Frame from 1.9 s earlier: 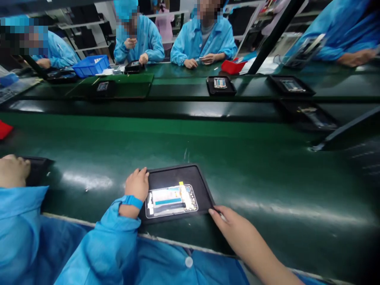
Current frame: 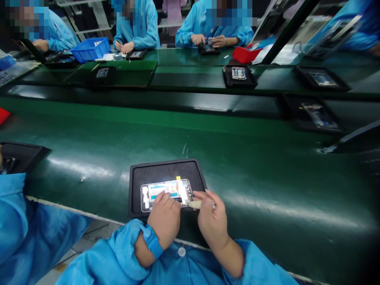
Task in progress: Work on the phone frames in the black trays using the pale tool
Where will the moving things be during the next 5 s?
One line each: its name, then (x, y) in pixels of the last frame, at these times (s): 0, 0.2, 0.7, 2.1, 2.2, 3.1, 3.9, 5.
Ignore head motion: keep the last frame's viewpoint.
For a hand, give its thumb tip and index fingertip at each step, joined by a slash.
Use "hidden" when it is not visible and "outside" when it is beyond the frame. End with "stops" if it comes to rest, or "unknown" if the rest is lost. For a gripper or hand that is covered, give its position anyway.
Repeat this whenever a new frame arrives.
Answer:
pale pointed hand tool: (199, 204) (198, 205) (197, 205) (196, 196) (194, 194) (194, 194) (189, 184) (185, 184)
left hand: (177, 207)/(180, 210) (177, 207)/(180, 208) (177, 207)/(181, 208) (173, 190)/(176, 183) (173, 191)/(176, 185) (169, 189)/(171, 191) (172, 190)/(174, 187) (172, 190)/(175, 189)
right hand: (205, 199)/(204, 192) (203, 201)/(202, 194) (202, 202)/(200, 195) (203, 183)/(199, 181) (202, 183)/(197, 181) (199, 183)/(194, 180) (194, 173)/(189, 171) (184, 178)/(181, 175)

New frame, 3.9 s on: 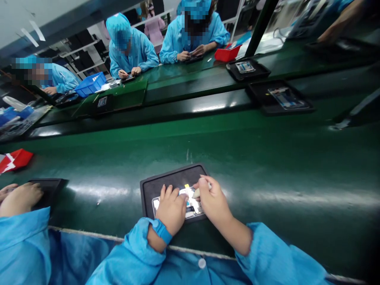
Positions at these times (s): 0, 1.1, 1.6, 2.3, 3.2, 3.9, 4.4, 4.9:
black tray with phone frame: (175, 194) (175, 194) (175, 194) (175, 194) (175, 194) (175, 194) (175, 194) (178, 210)
pale pointed hand tool: (199, 191) (195, 192) (191, 192) (197, 191) (194, 192) (197, 189) (198, 191) (224, 184)
left hand: (184, 200)/(186, 196) (184, 201)/(187, 198) (184, 201)/(187, 197) (185, 200)/(186, 199) (185, 203)/(188, 198) (184, 201)/(187, 198) (188, 199)/(188, 196) (151, 192)/(144, 184)
right hand: (201, 179)/(198, 177) (192, 186)/(190, 183) (186, 186)/(182, 188) (198, 181)/(197, 179) (188, 187)/(186, 187) (202, 174)/(200, 179) (197, 175)/(196, 183) (221, 167)/(221, 170)

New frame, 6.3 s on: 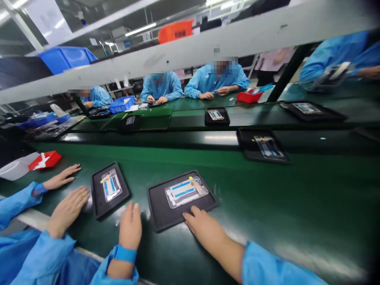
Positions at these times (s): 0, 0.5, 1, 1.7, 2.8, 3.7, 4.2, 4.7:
black tray with phone frame: (181, 199) (209, 255) (210, 256) (202, 248) stops
pale pointed hand tool: hidden hidden hidden (242, 238) (226, 237) (234, 236) (233, 235) (228, 237)
left hand: (142, 207)/(141, 201) (219, 239)/(219, 232) (215, 237)/(213, 240) (216, 241)/(218, 234) (218, 249)/(220, 236) (217, 245)/(218, 240) unknown

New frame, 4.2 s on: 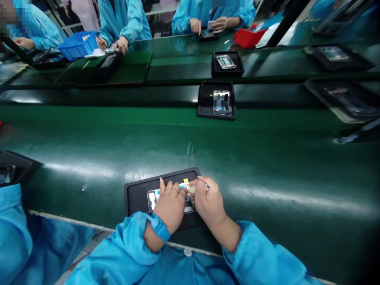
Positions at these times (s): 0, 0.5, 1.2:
right hand: (199, 181)/(194, 182) (184, 186)/(181, 189) (204, 175)/(202, 174)

